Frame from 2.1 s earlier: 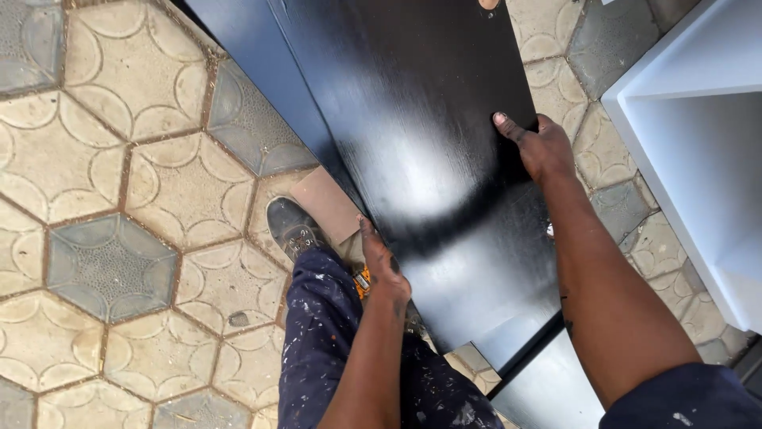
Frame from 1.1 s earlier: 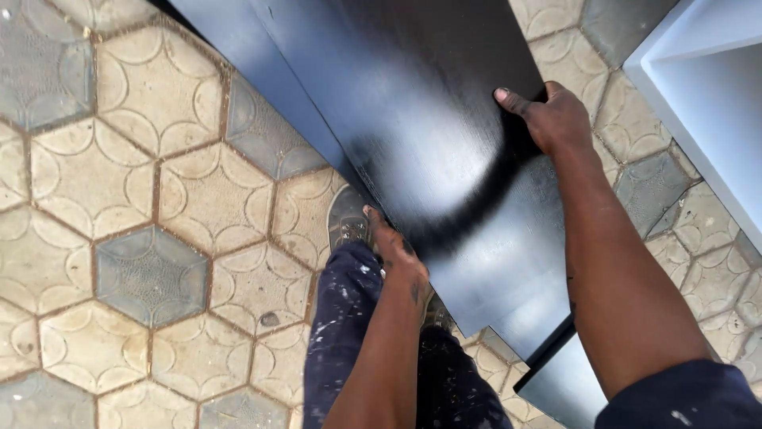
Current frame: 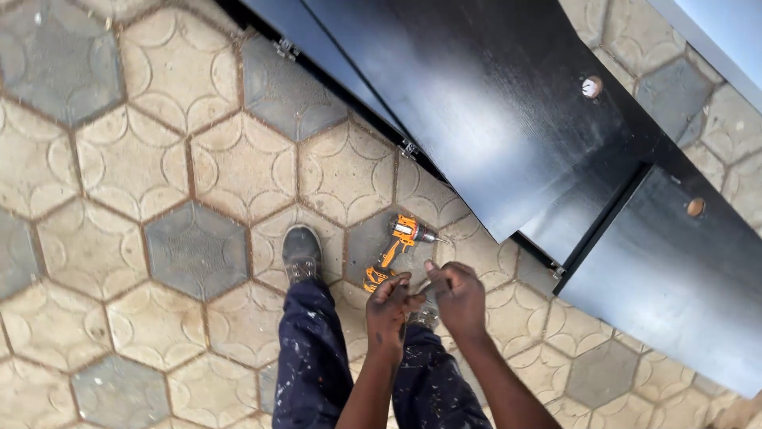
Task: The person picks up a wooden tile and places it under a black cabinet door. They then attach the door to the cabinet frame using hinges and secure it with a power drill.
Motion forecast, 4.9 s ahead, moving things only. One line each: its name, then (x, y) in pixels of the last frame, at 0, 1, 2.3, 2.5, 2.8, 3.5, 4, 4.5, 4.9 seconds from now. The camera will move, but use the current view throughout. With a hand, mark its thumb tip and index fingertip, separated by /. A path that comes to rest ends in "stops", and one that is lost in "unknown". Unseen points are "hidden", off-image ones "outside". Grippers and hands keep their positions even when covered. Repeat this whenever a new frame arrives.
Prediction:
black cabinet door: (482, 77) (482, 77) (399, 151) (354, 195) (291, 201) (272, 173) (305, 127) (315, 113) (319, 106)
left hand: (406, 283)/(410, 276) (369, 185)/(371, 170) (331, 241)/(340, 254) (297, 280)/(309, 290) (206, 298)/(237, 280) (253, 208)/(253, 211) (288, 146)/(287, 149) (301, 118)/(298, 120) (313, 105)/(310, 108)
right hand: (428, 267)/(442, 297) (454, 165)/(432, 170) (476, 301)/(474, 305) (450, 338)/(445, 341) (378, 326)/(383, 303) (359, 261)/(361, 264) (361, 201)/(361, 201) (370, 178)/(372, 179) (385, 169)/(385, 170)

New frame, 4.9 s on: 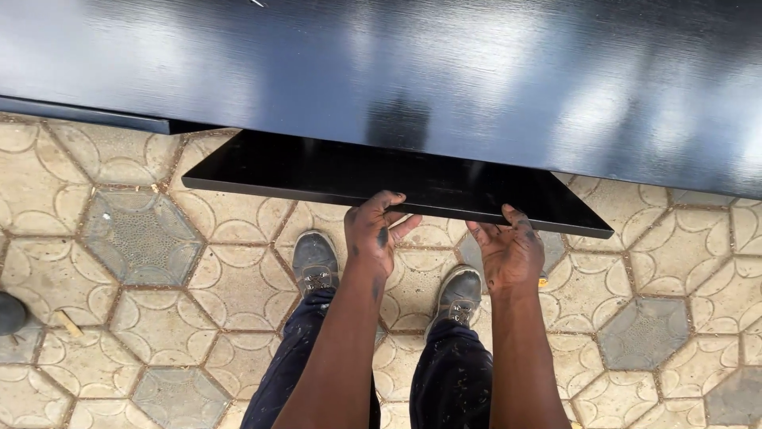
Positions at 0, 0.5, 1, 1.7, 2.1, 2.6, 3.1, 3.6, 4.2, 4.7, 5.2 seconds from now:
black cabinet door: (395, 179) (398, 176) (396, 167) (399, 165) (401, 163) (398, 165) (398, 167) (393, 149) (382, 123) (371, 130) (359, 124)
left hand: (404, 199)/(397, 199) (402, 190)/(396, 192) (404, 175)/(399, 181) (405, 160)/(395, 171) (403, 155)/(399, 172) (387, 193)/(390, 180) (370, 185)/(373, 182) (351, 134)/(356, 128) (331, 136)/(358, 128) (330, 140)/(358, 131) (318, 144)/(340, 139)
right hand: (507, 212)/(507, 212) (510, 206)/(509, 207) (501, 181)/(500, 184) (506, 170)/(504, 170) (508, 169)/(503, 168) (512, 171)/(504, 168) (508, 172)/(492, 169) (514, 189)/(499, 175) (460, 213)/(464, 220) (432, 208)/(443, 214) (460, 183)/(472, 182)

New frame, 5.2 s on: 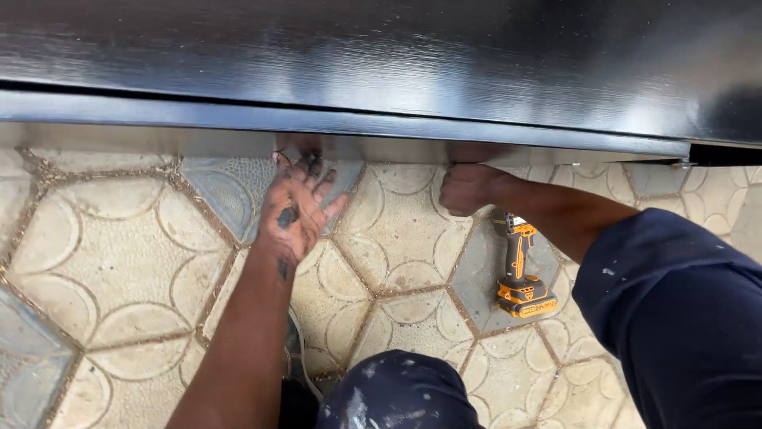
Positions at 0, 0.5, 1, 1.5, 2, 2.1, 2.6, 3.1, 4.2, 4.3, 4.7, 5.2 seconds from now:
black cabinet door: (333, 136) (337, 137) (382, 143) (301, 151) (342, 158) (365, 156) (371, 142) (422, 146) (503, 164) (544, 169) (583, 159) (470, 142)
left hand: (284, 162)/(310, 159) (235, 151)/(290, 144) (347, 179)/(302, 138) (202, 123)/(286, 126) (277, 110)/(306, 171) (272, 102)/(311, 165) (261, 92)/(269, 134) (371, 84)/(316, 118) (557, 163)/(602, 91) (604, 165)/(607, 95) (604, 169)/(592, 100) (605, 160)/(586, 94)
right hand: (451, 205)/(464, 202) (436, 227)/(449, 221) (383, 239)/(391, 225) (306, 197)/(320, 189) (311, 184)/(325, 189) (331, 181)/(342, 189) (603, 171)/(627, 189) (651, 146)/(648, 147) (615, 205)/(599, 187) (571, 212)/(554, 194) (533, 195)/(531, 189) (551, 180)/(539, 180)

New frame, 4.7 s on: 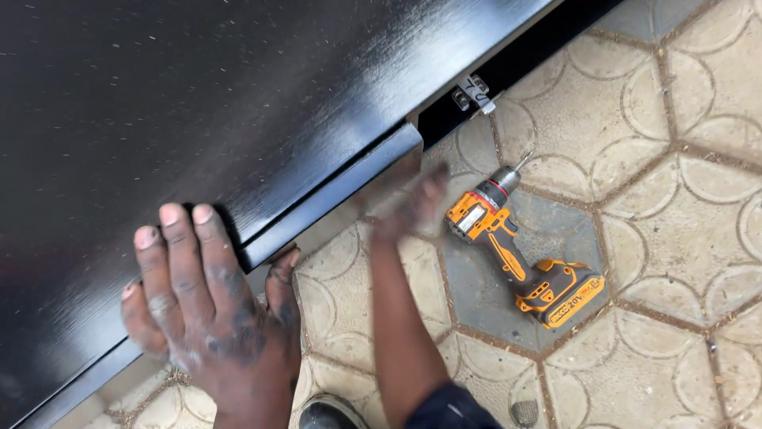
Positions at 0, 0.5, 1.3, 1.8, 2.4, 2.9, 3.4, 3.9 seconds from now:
black cabinet door: (202, 304) (222, 277) (110, 360) (141, 350) (144, 388) (220, 398) (308, 326) (300, 335)
left hand: (286, 255)/(199, 209) (266, 255)/(191, 207) outside (31, 400)/outside (92, 426)/(93, 422) outside (177, 375)/(176, 376) (153, 369)/(165, 371)
right hand: (430, 197)/(446, 176) (433, 170)/(448, 160) (305, 162)/(427, 100) (307, 169)/(438, 103) (284, 265)/(340, 189) (270, 395)/(238, 386) (235, 418)/(253, 363) (367, 170)/(411, 160)

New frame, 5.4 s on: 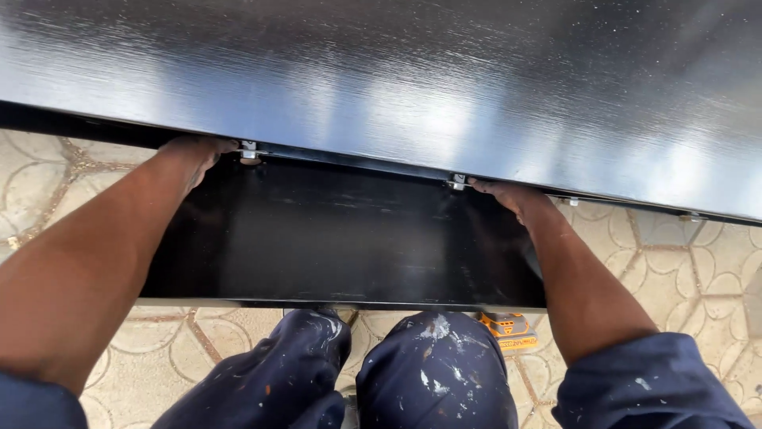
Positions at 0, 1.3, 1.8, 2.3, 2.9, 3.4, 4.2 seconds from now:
black cabinet door: (351, 236) (341, 247) (349, 248) (336, 253) (335, 252) (324, 249) (323, 246)
orange cordless drill: (508, 329) (508, 329) (508, 329) (508, 329) (508, 329) (524, 297) (555, 273)
left hand: (243, 136)/(213, 152) (158, 180)/(182, 176) (125, 216)/(157, 208) (120, 221)/(165, 214) (132, 190)/(173, 204) (210, 172)/(209, 167) (150, 191)/(181, 198)
right hand: (476, 183)/(488, 184) (469, 184)/(479, 187) (466, 192)/(491, 204) (468, 198)/(491, 213) (470, 193)/(484, 198) (519, 250)/(525, 266) (524, 233)/(552, 240)

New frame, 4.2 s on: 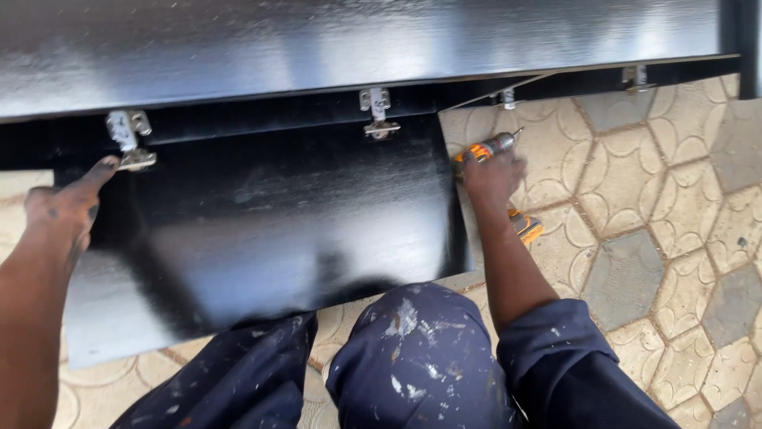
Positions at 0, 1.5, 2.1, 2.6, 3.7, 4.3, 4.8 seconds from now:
black cabinet door: (268, 226) (296, 243) (284, 228) (275, 230) (293, 227) (296, 224) (301, 225)
orange cordless drill: (498, 185) (454, 214) stops
left hand: (38, 220)/(90, 219) (111, 154)/(101, 189) (92, 166)/(105, 191) (39, 223)/(98, 221) (138, 167)/(107, 189) (148, 166)/(99, 190) (143, 168)/(91, 194)
right hand: (468, 155)/(500, 153) (392, 138)/(433, 145) (378, 139)/(430, 146) (377, 136)/(431, 143) (370, 147)/(421, 146) stops

